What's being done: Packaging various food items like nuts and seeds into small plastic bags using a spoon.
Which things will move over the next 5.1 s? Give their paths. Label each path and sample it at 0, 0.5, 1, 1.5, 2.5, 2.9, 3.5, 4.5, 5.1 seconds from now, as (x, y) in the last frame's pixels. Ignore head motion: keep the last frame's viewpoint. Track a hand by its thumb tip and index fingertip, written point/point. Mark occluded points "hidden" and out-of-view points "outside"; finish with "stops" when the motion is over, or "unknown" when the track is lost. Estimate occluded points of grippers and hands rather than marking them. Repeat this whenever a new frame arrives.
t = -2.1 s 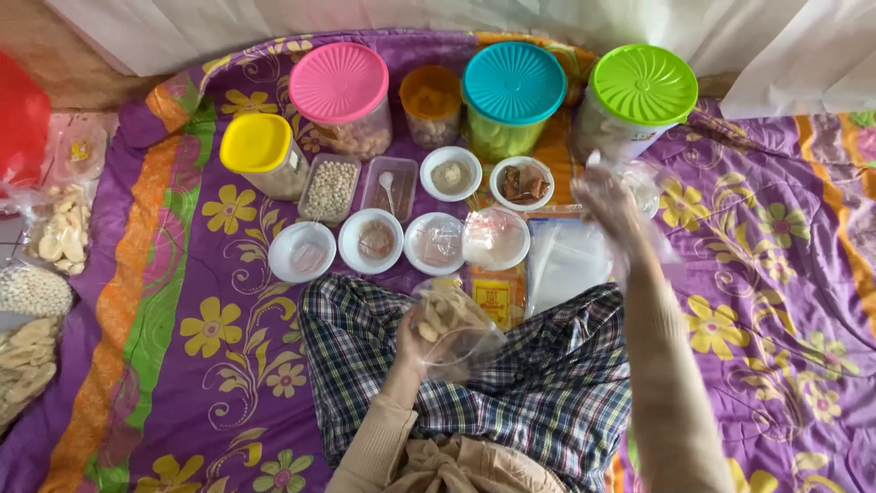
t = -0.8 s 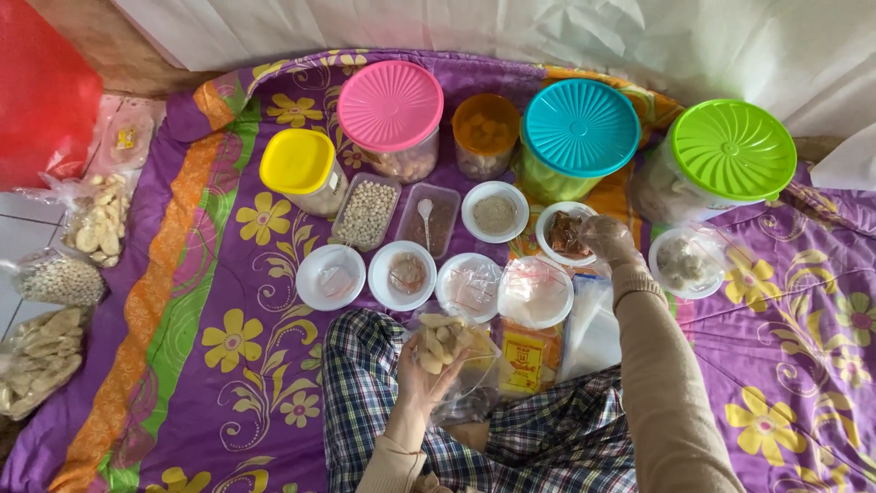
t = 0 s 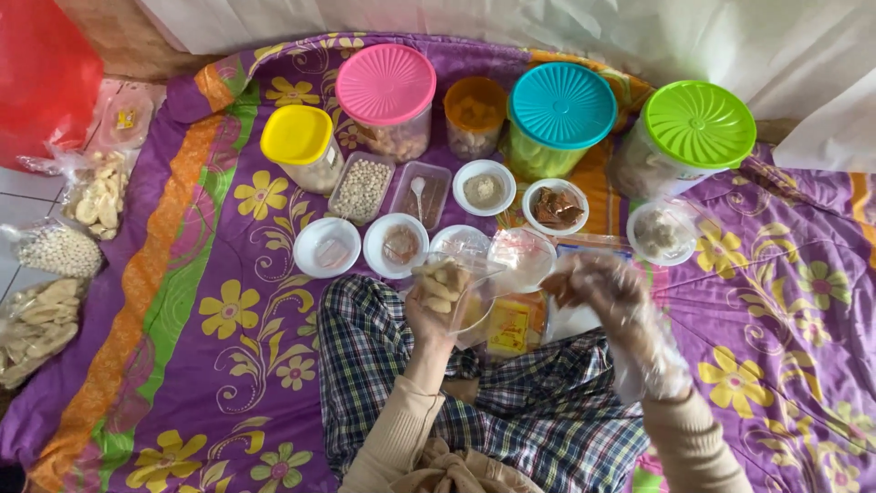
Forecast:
clear plastic bag of pale dried slices: (453, 292) (456, 300) (454, 300) (463, 294) (453, 300) (456, 301) (459, 305) (475, 332) (487, 356)
brown dried bark piece: (554, 285) (526, 339) (521, 330) (484, 326) hidden hidden hidden hidden hidden
left hand: (429, 275)/(431, 292) (426, 286)/(442, 279) (422, 292)/(439, 280) (428, 291)/(439, 280) (424, 293)/(446, 290) (432, 289)/(454, 285) (428, 302)/(449, 294) (457, 299)/(474, 309) (488, 336)/(470, 352)
right hand: (557, 273)/(556, 261) (529, 323)/(534, 316) (532, 312)/(516, 306) (482, 303)/(473, 299) (462, 330)/(463, 318) (451, 344)/(452, 304) (460, 350)/(442, 311) (590, 336)/(573, 319) (562, 302)/(549, 289)

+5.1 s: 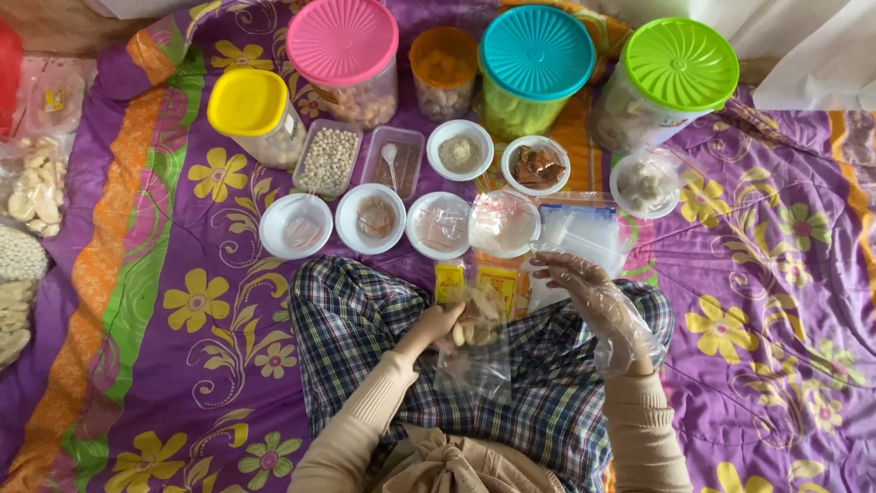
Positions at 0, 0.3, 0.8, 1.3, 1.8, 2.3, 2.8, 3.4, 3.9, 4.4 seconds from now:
left hand: (475, 308)/(457, 326) (430, 269)/(428, 256) (435, 253)/(440, 231) (437, 258)/(439, 252) (428, 243)/(430, 244) (421, 235)/(422, 235) (429, 243)/(426, 242) (431, 244)/(427, 244) (427, 242)/(427, 242) (449, 244)/(453, 228)
right hand: (550, 265)/(535, 253) (596, 210)/(586, 187) (590, 201)/(583, 183) (578, 206)/(571, 188) (575, 207)/(569, 190) stops

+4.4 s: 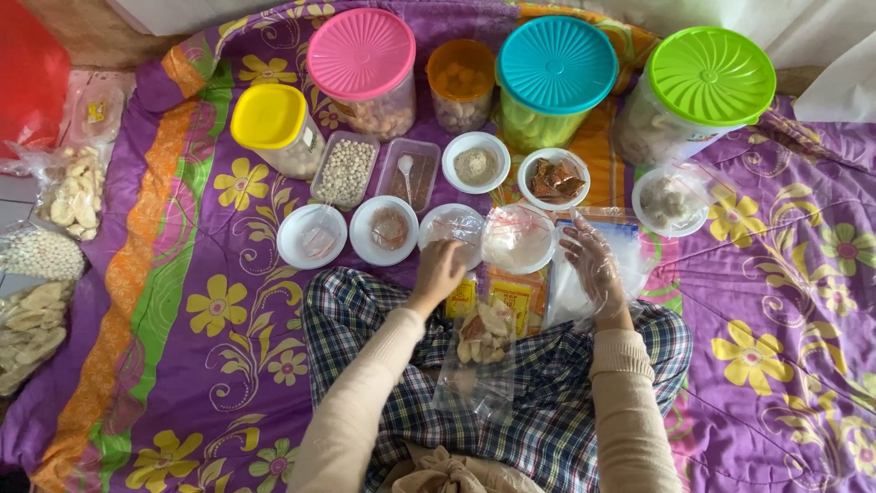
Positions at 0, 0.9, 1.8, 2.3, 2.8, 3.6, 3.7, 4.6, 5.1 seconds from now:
small clear zip bag with red seal: hidden (526, 234) (530, 234) (539, 240) (531, 238) (531, 239) (531, 238) (529, 241) (514, 278)
left hand: (459, 261)/(463, 246) (524, 286)/(519, 267) (517, 256)/(518, 255) (528, 253)/(529, 240) (518, 272)/(518, 240) (507, 253)/(504, 235) (507, 250)/(502, 234) (501, 226)/(501, 224) (504, 263)/(510, 264)
right hand: (584, 232)/(578, 215) (585, 233)/(579, 218) (571, 234)/(574, 228) (548, 246)/(568, 233) (551, 230)/(554, 228) (563, 227)/(557, 233) (563, 229)/(556, 234) (560, 223)/(573, 220) (513, 272)/(511, 272)

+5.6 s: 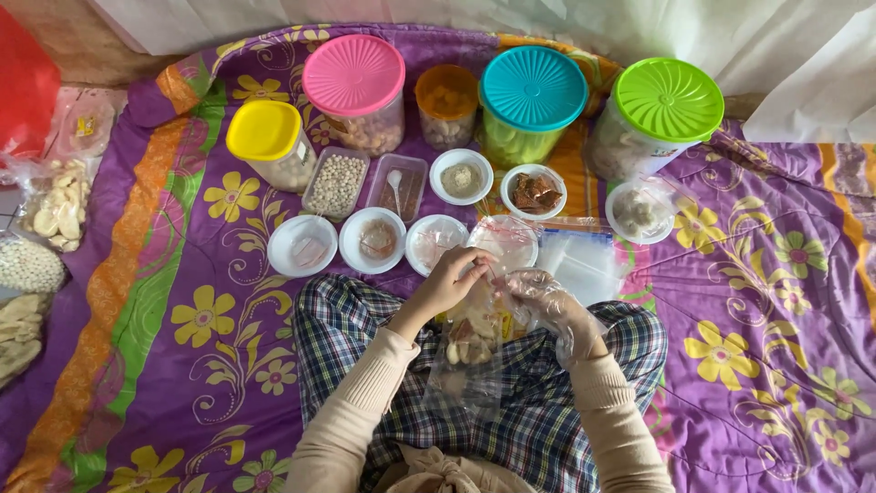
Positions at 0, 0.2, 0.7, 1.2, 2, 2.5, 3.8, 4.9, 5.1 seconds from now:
left hand: (489, 268)/(496, 264) (488, 268)/(500, 262) (492, 269)/(504, 258) (492, 269)/(493, 273) (495, 284)/(495, 285) (493, 281)/(498, 286) (491, 285)/(495, 287) stops
right hand: (498, 271)/(494, 282) (498, 281)/(496, 286) (494, 283)/(496, 278) (495, 276)/(500, 274) (495, 290)/(501, 277) (494, 292)/(502, 279) (492, 298)/(503, 284) (495, 272)/(495, 266) (504, 264)/(495, 271)

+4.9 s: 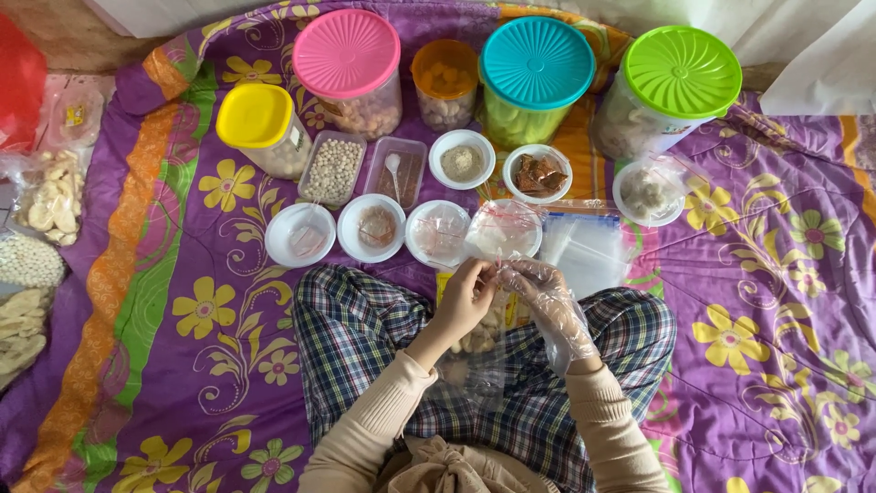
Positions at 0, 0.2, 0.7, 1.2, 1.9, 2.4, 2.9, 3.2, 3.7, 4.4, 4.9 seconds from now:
small clear zip bag with red seal: (498, 277) (498, 277) (494, 279) (498, 277) (492, 275) (491, 265) (492, 253) (496, 254) (504, 251) (479, 246) (365, 197)
left hand: (493, 277)/(493, 276) (493, 276)/(491, 278) (496, 276)/(492, 279) (501, 283)/(497, 277) (491, 279)/(492, 278) (483, 279)/(486, 283) (482, 267)/(483, 280) (480, 270)/(479, 281) (504, 262)/(506, 276) (499, 270)/(484, 218) (397, 203)/(353, 174)
right hand: (494, 266)/(495, 258) (504, 257)/(495, 264) (489, 275)/(491, 263) (496, 270)/(499, 266) (481, 288)/(488, 268) (486, 284)/(492, 290) (487, 280)/(498, 285) (510, 261)/(513, 270) (506, 259)/(502, 234) (452, 261)/(461, 235) (391, 142)/(390, 125)

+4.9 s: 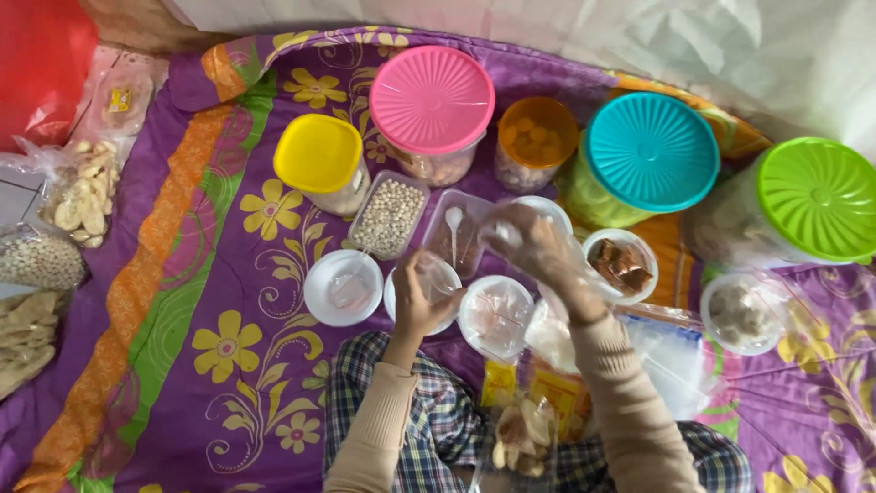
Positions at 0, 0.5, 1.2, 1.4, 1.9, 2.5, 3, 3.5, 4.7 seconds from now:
small clear zip bag with red seal: (434, 278) (415, 270) (410, 268) (411, 269) (412, 268) (408, 264) (402, 264) (407, 260) (407, 257)
round pink ribbed lid: (431, 100) (434, 96) (429, 95) (428, 96) (429, 91) (520, 83) (628, 152) (616, 148) (616, 148)
left hand: (469, 291)/(424, 250) (439, 275)/(396, 242) (437, 272)/(401, 247) (439, 273)/(404, 248) (440, 274)/(400, 244) (438, 270)/(396, 246) (430, 265)/(390, 246) (438, 261)/(396, 239) (437, 258)/(396, 239)
right hand: (486, 241)/(487, 217) (438, 144)/(439, 140) (436, 148)/(425, 142) (437, 147)/(428, 143) (435, 133)/(432, 136) (527, 161)/(520, 148) (576, 202)/(592, 167) (408, 106)/(398, 79) (407, 131)/(409, 128)

